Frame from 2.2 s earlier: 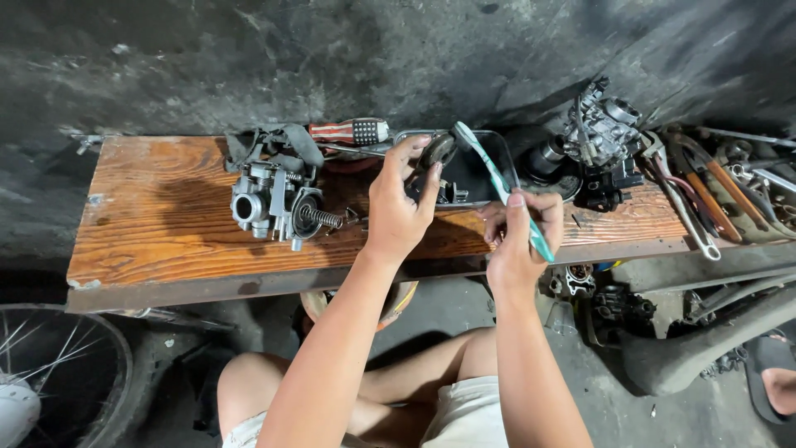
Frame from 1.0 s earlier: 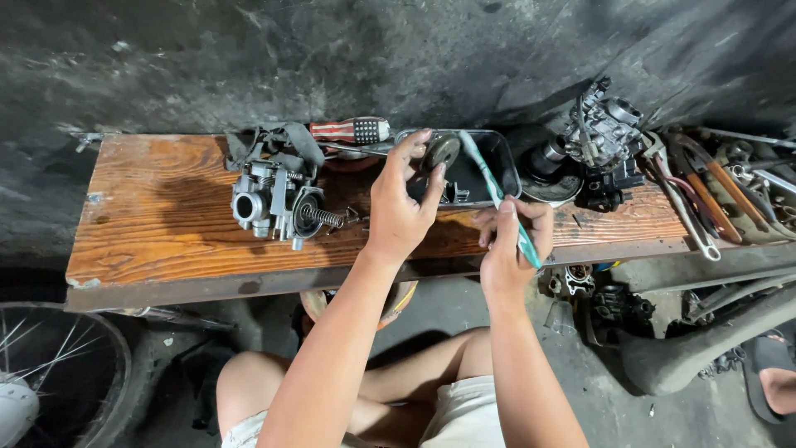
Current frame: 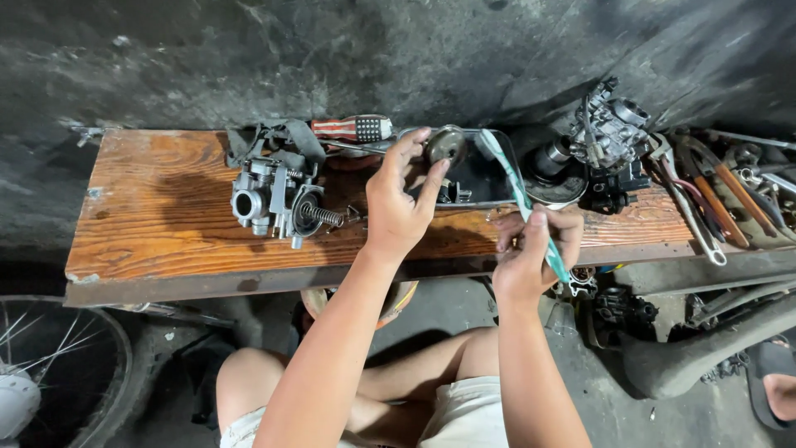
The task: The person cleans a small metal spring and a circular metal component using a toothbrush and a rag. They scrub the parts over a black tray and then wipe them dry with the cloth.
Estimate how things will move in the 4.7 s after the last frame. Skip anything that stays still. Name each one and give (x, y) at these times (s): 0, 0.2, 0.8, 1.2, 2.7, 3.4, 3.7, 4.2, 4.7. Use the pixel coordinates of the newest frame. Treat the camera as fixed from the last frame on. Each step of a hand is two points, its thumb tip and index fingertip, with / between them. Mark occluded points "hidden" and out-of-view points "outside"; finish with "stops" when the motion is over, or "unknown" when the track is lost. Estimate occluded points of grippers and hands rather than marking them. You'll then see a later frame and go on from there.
green and white toothbrush: (524, 205) (487, 207) (485, 217) (508, 205) (497, 204) (521, 198) (504, 205) (520, 193) (515, 200)
round metal cap: (445, 147) (443, 142) (437, 142) (439, 141) (439, 157) (437, 156) (430, 152) (440, 150) (438, 147)
left hand: (440, 164)/(424, 130) (432, 160)/(409, 118) (429, 158)/(404, 117) (430, 158)/(405, 118) (437, 162)/(407, 134) (435, 170)/(417, 133) (428, 166)/(423, 143) (437, 162)/(431, 135) (434, 161)/(424, 132)
right hand: (545, 215)/(540, 213) (508, 216)/(505, 216) (498, 226)/(498, 227) (519, 199)/(515, 204) (512, 213)/(509, 217) (533, 198)/(527, 200) (513, 199)/(508, 210) (544, 202)/(533, 197) (533, 210)/(526, 210)

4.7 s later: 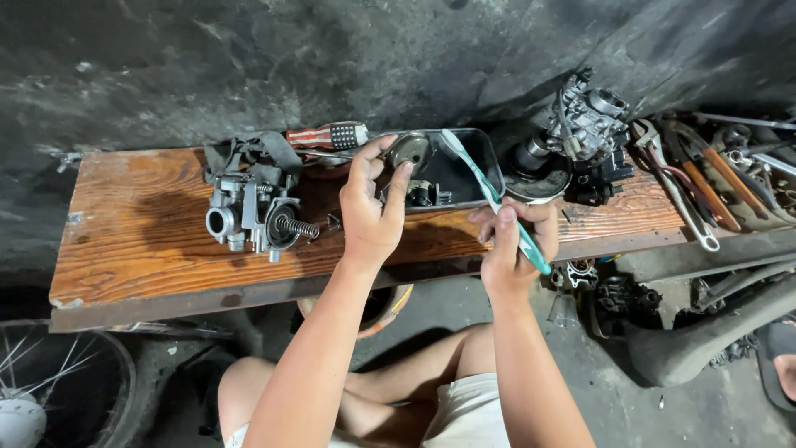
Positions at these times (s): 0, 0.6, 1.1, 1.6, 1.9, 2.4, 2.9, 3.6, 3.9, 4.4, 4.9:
green and white toothbrush: (494, 200) (498, 200) (488, 202) (491, 206) (517, 192) (474, 190) (473, 201) (490, 196) (493, 203) (489, 199) (480, 209)
round metal cap: (410, 152) (417, 158) (423, 156) (428, 160) (430, 162) (428, 165) (429, 165) (414, 162) (415, 163) (426, 170) (417, 173)
left hand: (407, 166)/(395, 138) (416, 174)/(406, 148) (437, 177)/(429, 166) (441, 184)/(441, 176) (443, 188)/(411, 141) (438, 192)/(403, 138) (436, 196)/(402, 136) (427, 182)/(404, 140) (425, 180)/(406, 137) (438, 194)/(411, 157) (434, 194)/(407, 142)
right hand: (511, 209)/(506, 210) (511, 196)/(507, 202) (497, 195)/(492, 205) (495, 194)/(488, 202) (542, 202)/(532, 194) (488, 203)/(486, 196) (493, 210)/(490, 203) (498, 197)/(493, 195) (506, 201)/(503, 200) (511, 204)/(506, 203) (502, 211)/(504, 212)

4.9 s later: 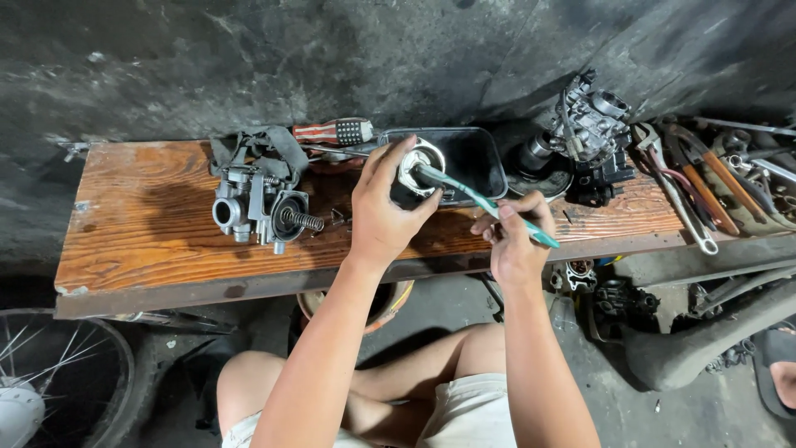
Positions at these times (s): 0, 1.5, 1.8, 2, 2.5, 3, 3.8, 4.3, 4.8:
green and white toothbrush: (485, 204) (490, 210) (512, 195) (495, 198) (493, 193) (485, 205) (500, 199) (486, 201) (496, 200)
right hand: (507, 206)/(509, 207) (509, 212)/(513, 216) (526, 199)/(525, 199) (504, 195)/(503, 198) (513, 202)/(509, 198) (503, 207)/(499, 206) (521, 199)/(515, 199) (503, 201)/(500, 201) (510, 197)/(508, 196)

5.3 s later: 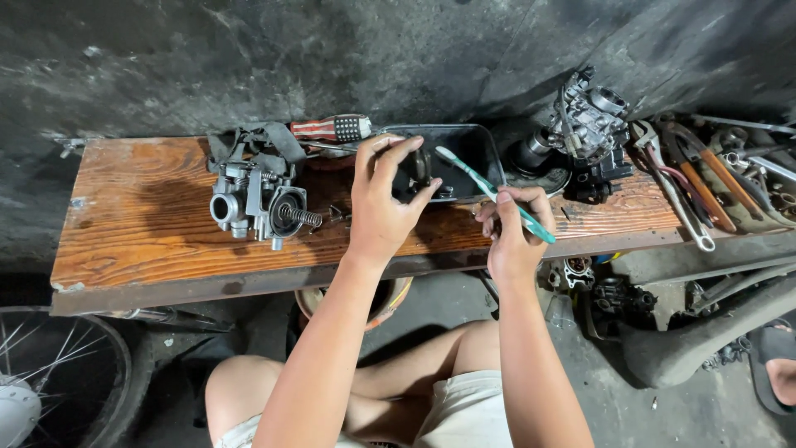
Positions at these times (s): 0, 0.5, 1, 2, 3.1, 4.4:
green and white toothbrush: (494, 194) (481, 196) (479, 193) (465, 195) (486, 211) (474, 206)
left hand: (439, 177)/(420, 136) (432, 173)/(411, 130) (431, 173)/(413, 133) (431, 177)/(396, 132) (432, 183)/(416, 130) (439, 178)/(412, 132)
right hand: (508, 193)/(503, 194) (488, 191)/(484, 194) (493, 204)/(496, 204) (475, 206)/(479, 210) (494, 210)/(501, 221) (489, 214)/(491, 218)

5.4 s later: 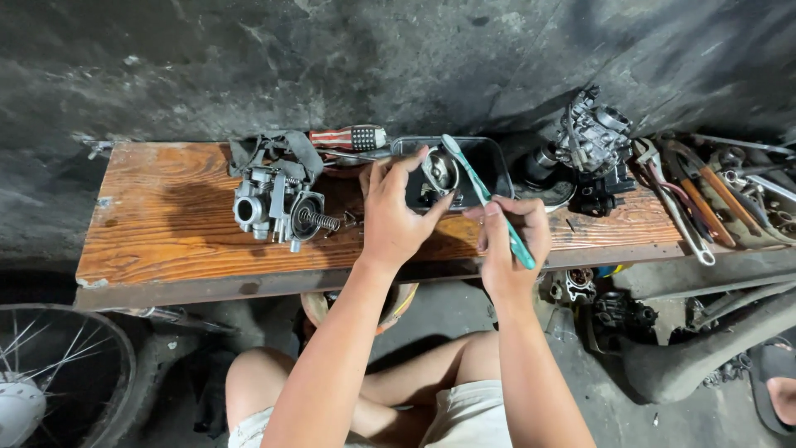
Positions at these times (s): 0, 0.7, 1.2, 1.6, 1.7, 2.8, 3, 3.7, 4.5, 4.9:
green and white toothbrush: (486, 199) (466, 230) (474, 260) (477, 247) (481, 232) (508, 219) (510, 213) (508, 211) (498, 199) (498, 199)
round metal cap: (439, 172) (442, 169) (440, 167) (443, 165) (444, 167) (449, 181) (444, 177) (447, 174) (450, 175) (460, 186)
left hand: (455, 193)/(427, 155) (455, 197)/(428, 144) (446, 195)/(425, 147) (449, 194)/(430, 149) (455, 190)/(435, 148) (459, 197)/(448, 153) (453, 199)/(440, 148) (455, 192)/(443, 153) (456, 202)/(446, 150) (458, 217)/(464, 168)
right hand: (494, 205)/(494, 204) (486, 241)/(485, 239) (494, 263)/(494, 262) (493, 245)/(493, 249) (498, 236)/(497, 239) (504, 215)/(509, 200) (512, 219)/(533, 194) (529, 226)/(551, 201) (486, 203)/(476, 192) (479, 203)/(475, 198)

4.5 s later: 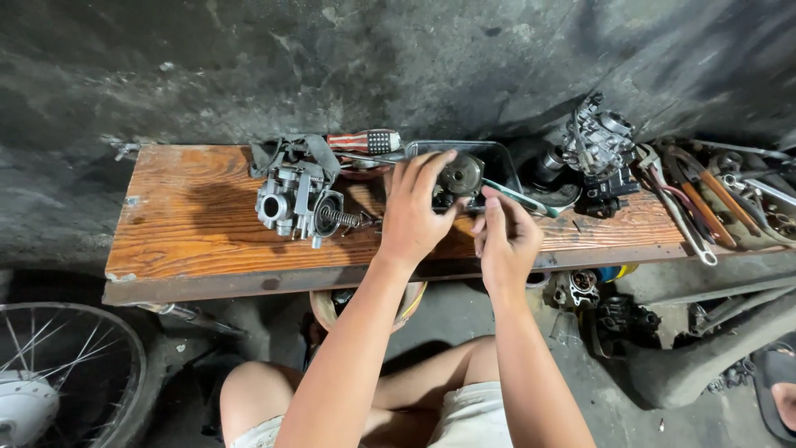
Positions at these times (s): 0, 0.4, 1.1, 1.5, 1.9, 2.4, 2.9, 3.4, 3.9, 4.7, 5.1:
round metal cap: (460, 175) (470, 186) (460, 193) (454, 183) (447, 184) (447, 186) (453, 180) (465, 189) (438, 216) (427, 248) (422, 250)
grey rag: (302, 153) (302, 153) (302, 153) (302, 153) (292, 150) (275, 118) (242, 9) (399, 267) (422, 275) (427, 292) (443, 272)
left hand: (465, 201)/(457, 152) (468, 215)/(475, 167) (448, 146)/(447, 127) (288, 118)/(264, 117) (272, 138)/(264, 134) (260, 100)/(258, 95) outside (402, 212)/(394, 205) (404, 229)/(413, 214) (420, 236)/(422, 233) (408, 238)/(416, 218)
right hand: (494, 202)/(485, 192) (487, 203)/(483, 198) (468, 209)/(465, 200) (464, 208)/(463, 198) (463, 204)/(459, 198) (463, 204)/(459, 198) (469, 208)/(470, 198) (470, 215)/(466, 207) (454, 244)/(451, 236) (452, 253)/(443, 250) (479, 249)/(465, 248)

